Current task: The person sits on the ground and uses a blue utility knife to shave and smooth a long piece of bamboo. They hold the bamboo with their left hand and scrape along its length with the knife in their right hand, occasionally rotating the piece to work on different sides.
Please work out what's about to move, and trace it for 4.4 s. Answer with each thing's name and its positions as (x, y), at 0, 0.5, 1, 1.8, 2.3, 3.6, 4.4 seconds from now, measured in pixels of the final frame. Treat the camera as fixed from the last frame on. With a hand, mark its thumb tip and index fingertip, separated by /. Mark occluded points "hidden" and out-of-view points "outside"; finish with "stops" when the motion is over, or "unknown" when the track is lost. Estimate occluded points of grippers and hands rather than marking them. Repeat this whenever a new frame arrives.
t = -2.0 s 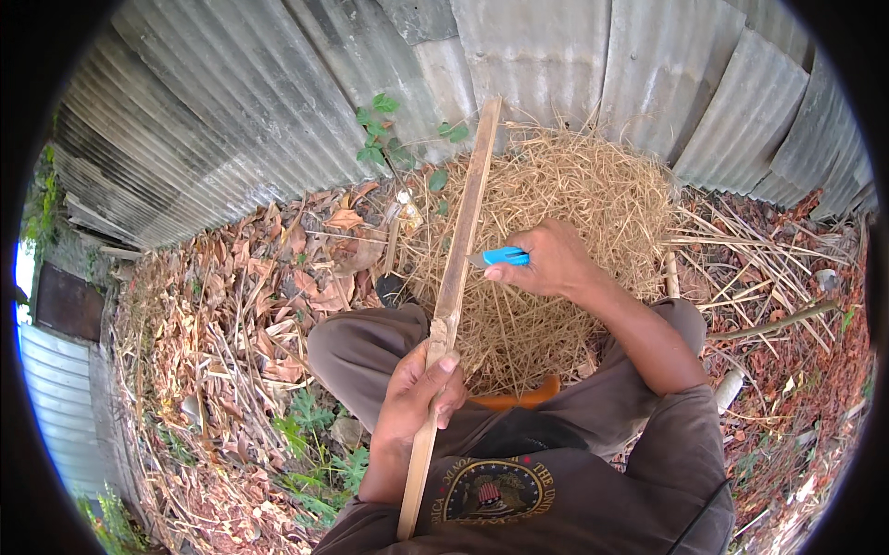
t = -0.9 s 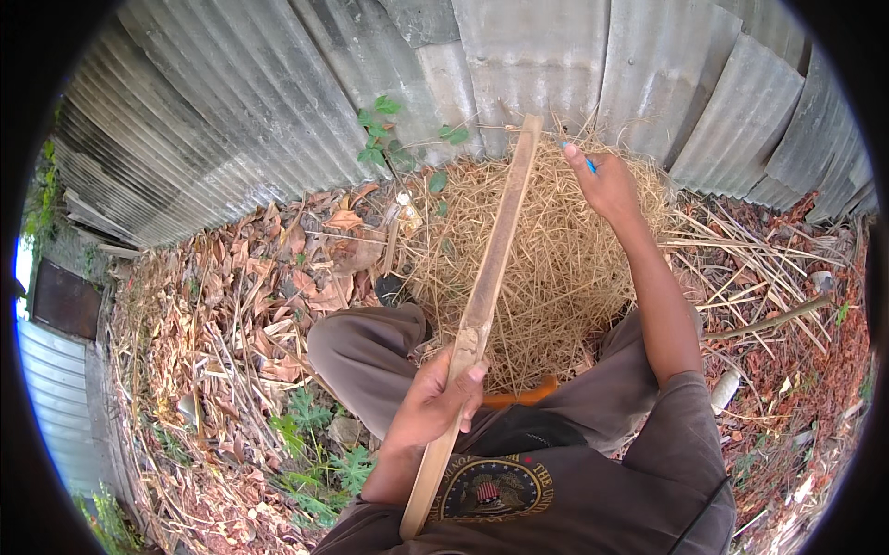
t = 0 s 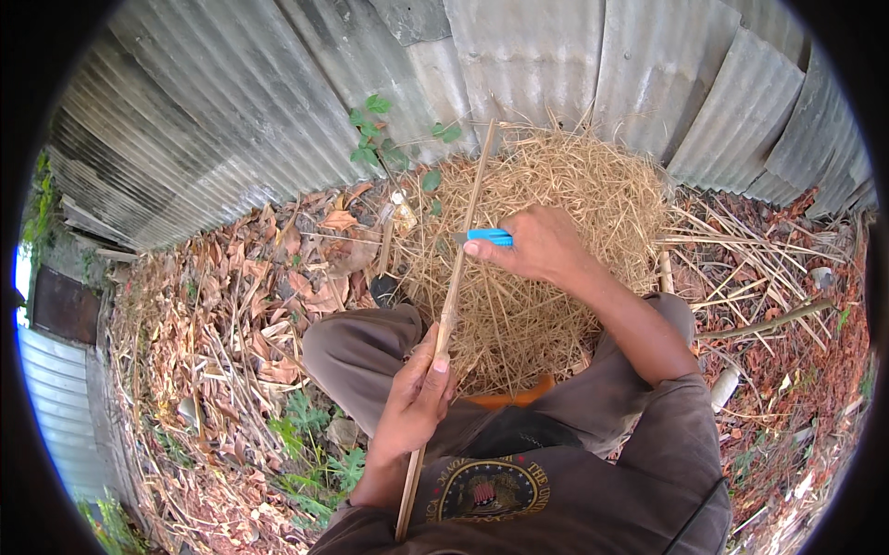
long split bamboo strip: (447, 319) (454, 324) (452, 337) (462, 341) (446, 331) (468, 329) (417, 181)
blue utility knife: (490, 237) (508, 218) (500, 260) (550, 174) (497, 262) (534, 163) (565, 161)
left hand: (446, 363)/(445, 327) (456, 392)/(439, 342) (451, 408)/(434, 358) (456, 414)/(445, 361) (442, 394)/(431, 342) (470, 391)/(457, 342) (419, 202)/(432, 178)
right hand: (467, 255)/(524, 254) (480, 242)/(532, 250) (474, 280)/(528, 274) (524, 175)/(565, 197) (473, 284)/(520, 274) (517, 171)/(556, 176) (539, 152)/(570, 189)

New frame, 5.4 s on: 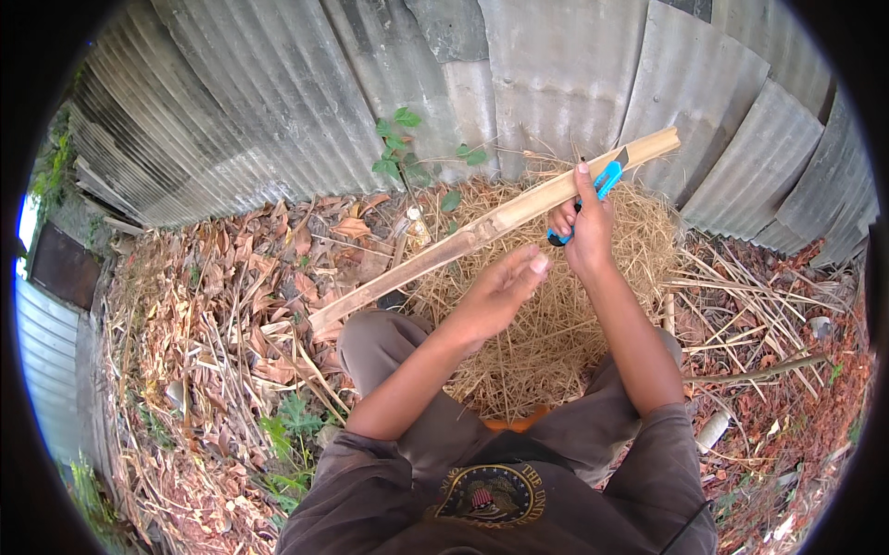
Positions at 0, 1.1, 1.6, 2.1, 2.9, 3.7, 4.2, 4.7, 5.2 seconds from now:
long split bamboo strip: (489, 228) (521, 288) (498, 283) (493, 320) (481, 357) (471, 337) (478, 382) (470, 330) (475, 324)
blue utility knife: (601, 186) (610, 182) (538, 267) (558, 222) (564, 236) (512, 296) (579, 216) (569, 255) (511, 299)
left hand: (540, 269)/(540, 250) (511, 334)/(520, 344) (496, 343)/(488, 343) (486, 379)/(481, 381) (464, 417)/(464, 412) (466, 401)/(461, 399) (458, 443)/(458, 438) (454, 381)/(475, 381) (466, 387)/(469, 377)
right hand: (584, 166)/(577, 197) (591, 173)/(582, 203) (515, 283)/(558, 272) (536, 229)/(577, 245) (542, 242)/(579, 263) (494, 320)/(537, 298) (561, 218)/(596, 230) (546, 260)/(585, 279) (489, 313)/(538, 303)

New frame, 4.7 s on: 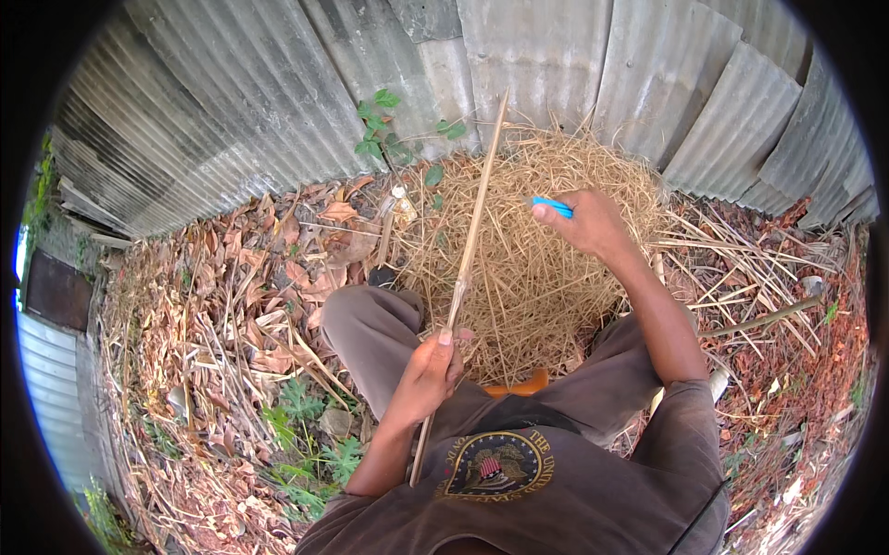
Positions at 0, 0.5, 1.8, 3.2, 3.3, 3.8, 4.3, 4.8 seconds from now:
long split bamboo strip: (461, 286) (466, 278) (463, 294) (467, 282) (469, 279) (491, 308) (451, 298) (473, 291)
blue utility knife: (553, 208) (500, 254) (501, 238) (503, 260) (502, 263) (562, 165) (544, 190) (526, 218)
left hand: (449, 337)/(471, 338) (462, 340)/(464, 332) (463, 356)/(460, 350) (444, 323)/(461, 351) (446, 324)/(461, 355) (466, 358)/(479, 393) (434, 351)/(452, 381) (469, 349)/(472, 374)
right hand: (530, 213)/(571, 232) (479, 267)/(526, 257) (484, 260)/(527, 239) (482, 284)/(522, 270) (483, 289)/(523, 273) (535, 178)/(573, 195) (588, 142)/(608, 182) (502, 233)/(540, 233)

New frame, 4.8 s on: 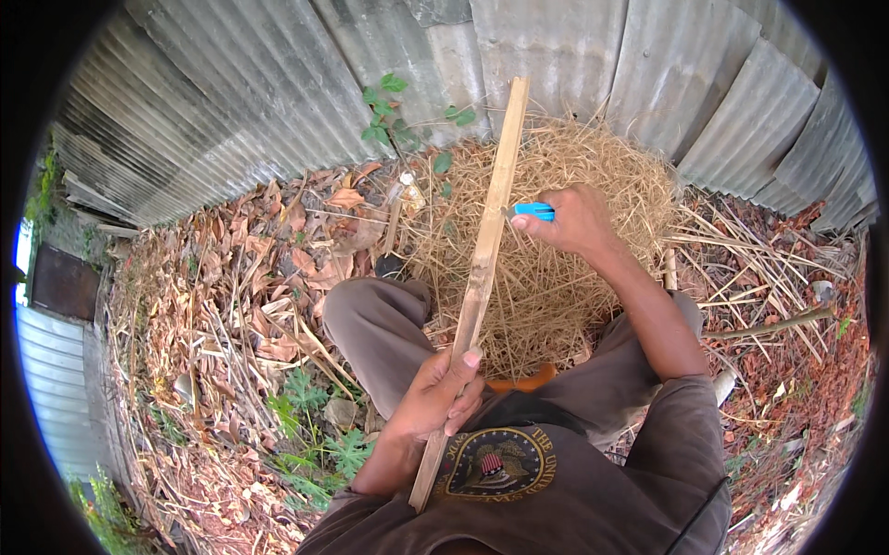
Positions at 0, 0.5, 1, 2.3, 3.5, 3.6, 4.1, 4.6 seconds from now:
long split bamboo strip: (478, 289) (490, 313) (452, 274) (465, 259) (466, 269) (466, 273) (488, 302) (473, 280)
blue utility knife: (535, 211) (576, 156) (528, 245) (505, 228) (515, 250) (513, 249) (563, 148) (534, 213)
left hand: (472, 349)/(475, 375) (472, 383)/(486, 397) (450, 352)/(460, 353) (468, 336)/(467, 339) (461, 345)/(467, 359) (464, 346)/(469, 361) (477, 381)/(478, 400) (454, 347)/(468, 329)
right hand: (510, 226)/(549, 227) (549, 149)/(582, 181) (505, 257)/(549, 260) (490, 255)/(532, 225) (492, 275)/(528, 261) (490, 275)/(529, 257) (544, 150)/(582, 165) (509, 223)/(550, 234)

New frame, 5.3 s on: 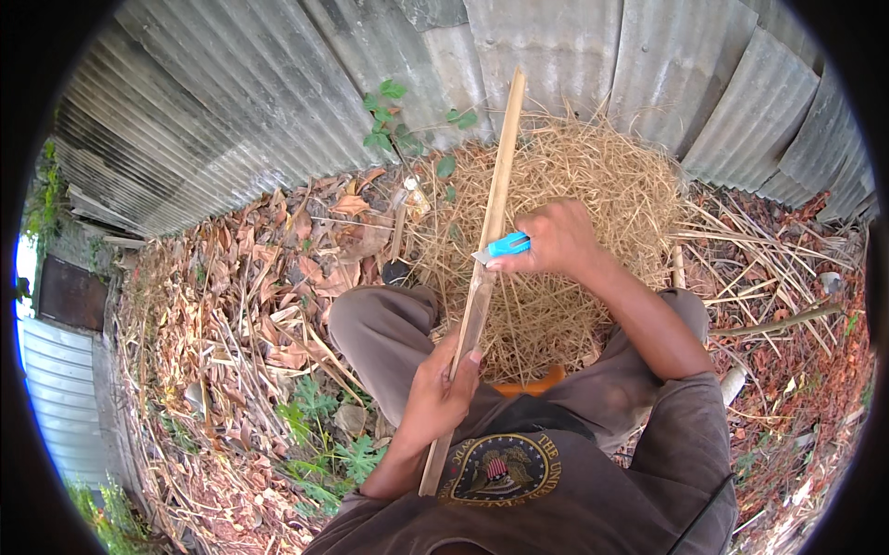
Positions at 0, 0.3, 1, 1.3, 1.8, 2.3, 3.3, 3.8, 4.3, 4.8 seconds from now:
long split bamboo strip: (482, 280) (483, 284) (525, 372) (471, 305) (476, 288) (484, 302) (485, 310) (476, 305) (494, 336) (469, 294)
blue utility knife: (508, 246) (521, 199) (638, 127) (570, 179) (518, 230) (536, 180) (549, 191) (521, 235) (607, 129) (517, 262)
left hand: (478, 354)/(480, 324) (482, 366)/(485, 335) (481, 440)/(492, 408) (455, 373)/(460, 349) (466, 368)/(457, 336) (473, 386)/(470, 351) (473, 397)/(466, 347) (468, 394)/(462, 337) (465, 429)/(468, 378) (460, 384)/(457, 333)
right hand: (493, 272)/(538, 245) (500, 215)/(547, 210) (618, 112)/(638, 152) (546, 179)/(582, 206) (499, 254)/(549, 238) (516, 183)/(561, 185) (518, 212)/(565, 220) (501, 262)/(544, 245) (599, 124)/(629, 154) (500, 275)/(547, 268)

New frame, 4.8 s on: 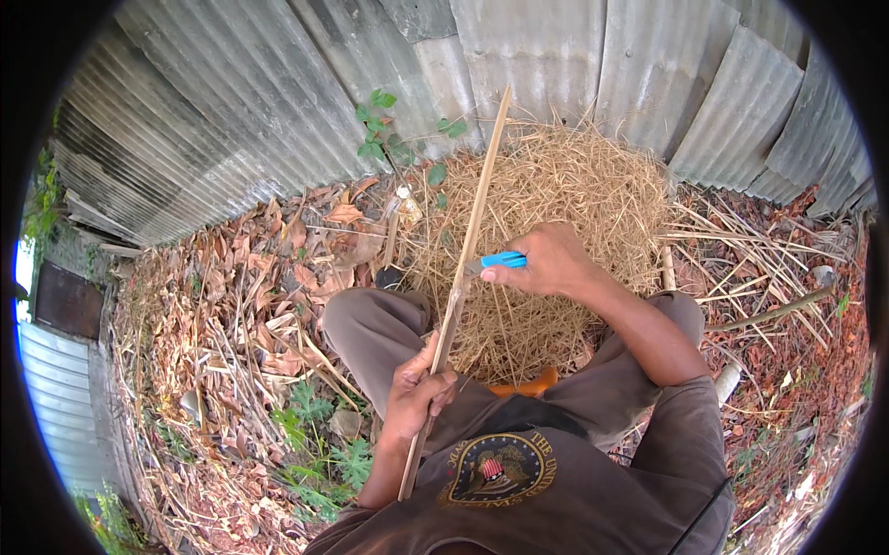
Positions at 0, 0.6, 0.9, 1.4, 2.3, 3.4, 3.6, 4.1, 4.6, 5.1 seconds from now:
long split bamboo strip: (458, 291) (479, 320) (455, 301) (496, 371) (456, 294) (468, 318) (479, 334) (447, 298) (486, 275) (466, 270)
blue utility knife: (504, 259) (542, 171) (486, 269) (489, 255) (495, 231) (528, 181) (557, 149) (577, 163) (527, 187) (502, 237)
left hand: (452, 379)/(448, 329) (466, 398)/(461, 351) (456, 386)/(444, 341) (458, 440)/(465, 405) (451, 386)/(445, 343) (457, 409)/(450, 356) (460, 421)/(457, 369) (436, 382)/(445, 348) (466, 341)/(481, 326) (472, 286)/(481, 278)
right hand: (488, 272)/(534, 266) (509, 191)/(556, 205) (469, 280)/(519, 271) (617, 122)/(628, 164) (474, 249)/(524, 246) (508, 194)/(553, 197) (533, 153)/(573, 169) (547, 151)/(574, 185) (496, 200)/(502, 219) (484, 252)/(524, 248)

